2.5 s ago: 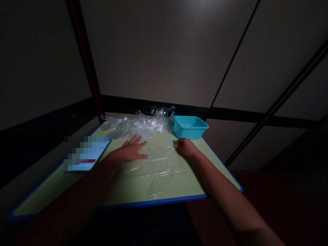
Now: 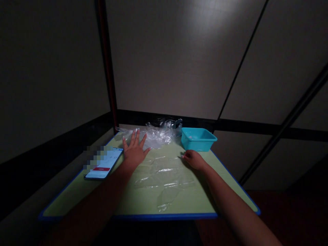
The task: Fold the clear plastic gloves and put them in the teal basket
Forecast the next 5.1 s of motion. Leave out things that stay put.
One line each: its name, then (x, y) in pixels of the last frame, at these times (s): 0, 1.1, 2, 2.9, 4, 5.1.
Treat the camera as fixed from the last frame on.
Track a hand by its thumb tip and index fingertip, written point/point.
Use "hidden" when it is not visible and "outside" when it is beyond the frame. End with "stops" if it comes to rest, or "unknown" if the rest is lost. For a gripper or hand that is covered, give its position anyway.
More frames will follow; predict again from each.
left hand: (150, 147)/(146, 134) (156, 149)/(156, 140) (146, 141)/(140, 147) (157, 160)/(159, 164) (164, 158)/(171, 145) (165, 159)/(171, 146)
right hand: (182, 156)/(185, 159) (197, 142)/(201, 148) unknown

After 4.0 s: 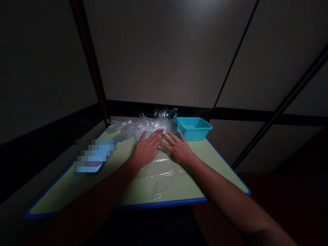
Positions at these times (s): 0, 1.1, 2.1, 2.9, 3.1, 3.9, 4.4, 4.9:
left hand: (159, 149)/(165, 135) (160, 150)/(166, 136) (146, 143)/(146, 143) (146, 143)/(144, 139) (145, 143)/(143, 141) (148, 146)/(148, 139) (151, 154)/(150, 144) (151, 142)/(154, 138)
right hand: (170, 151)/(159, 143) (170, 152)/(159, 144) (178, 149)/(179, 146) (181, 149)/(180, 149) (178, 149)/(179, 148) (179, 149)/(180, 150) (181, 149)/(182, 149) (175, 153)/(175, 149)

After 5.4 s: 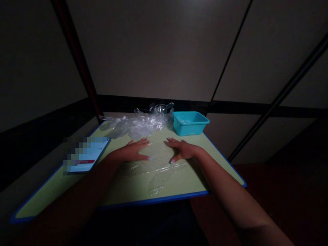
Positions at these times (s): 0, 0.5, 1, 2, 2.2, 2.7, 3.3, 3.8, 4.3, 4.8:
left hand: (149, 158)/(150, 142) (148, 142)/(149, 137) (148, 142)/(149, 138) (157, 165)/(155, 160) (155, 163)/(153, 162) (153, 158)/(147, 160) (150, 162)/(146, 162) (155, 157)/(152, 159) (156, 154)/(154, 157) (153, 155)/(155, 154)
right hand: (171, 164)/(165, 142) (179, 187)/(167, 188) (176, 189)/(162, 187) (166, 158)/(159, 160) (168, 156)/(160, 155) (169, 160)/(169, 158) (175, 167)/(176, 164) (174, 166)/(174, 164) (174, 165)/(172, 163) (175, 167)/(173, 164)

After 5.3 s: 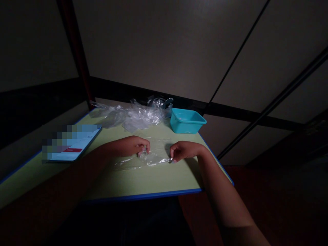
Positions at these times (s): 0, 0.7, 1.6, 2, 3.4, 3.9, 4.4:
left hand: (145, 150)/(147, 154) (143, 153)/(145, 159) (148, 152)/(150, 146) (155, 157)/(159, 140) (155, 165)/(158, 143) (155, 167)/(158, 144) (149, 143)/(149, 132)
right hand: (173, 164)/(173, 161) (173, 158)/(175, 158) (171, 154)/(175, 156) (173, 155)/(175, 157) (165, 151)/(166, 158) (166, 152)/(171, 161) (170, 139)/(170, 139)

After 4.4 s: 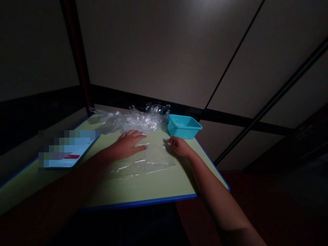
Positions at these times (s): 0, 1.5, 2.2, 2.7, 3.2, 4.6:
left hand: (147, 149)/(147, 138) (131, 141)/(130, 140) (132, 140)/(128, 138) (130, 138)/(130, 139) (138, 138)/(135, 136) (133, 143)/(134, 147)

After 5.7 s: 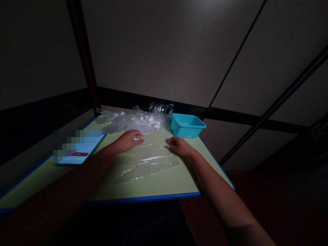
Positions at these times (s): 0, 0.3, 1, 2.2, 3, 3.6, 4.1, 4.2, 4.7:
left hand: (144, 140)/(143, 139) (141, 142)/(141, 140) (141, 153)/(140, 153) (146, 150)/(140, 150) (147, 145)/(146, 146) (146, 150)/(140, 150) (133, 119)/(138, 130) (133, 119)/(139, 130) (143, 129)/(150, 141)
right hand: (168, 147)/(169, 144) (170, 147)/(170, 147) (176, 146)/(170, 150) (168, 147)/(170, 149) (166, 144)/(162, 139) (164, 162)/(161, 145) (167, 145)/(164, 135) (166, 149)/(163, 138) (164, 162)/(161, 144)

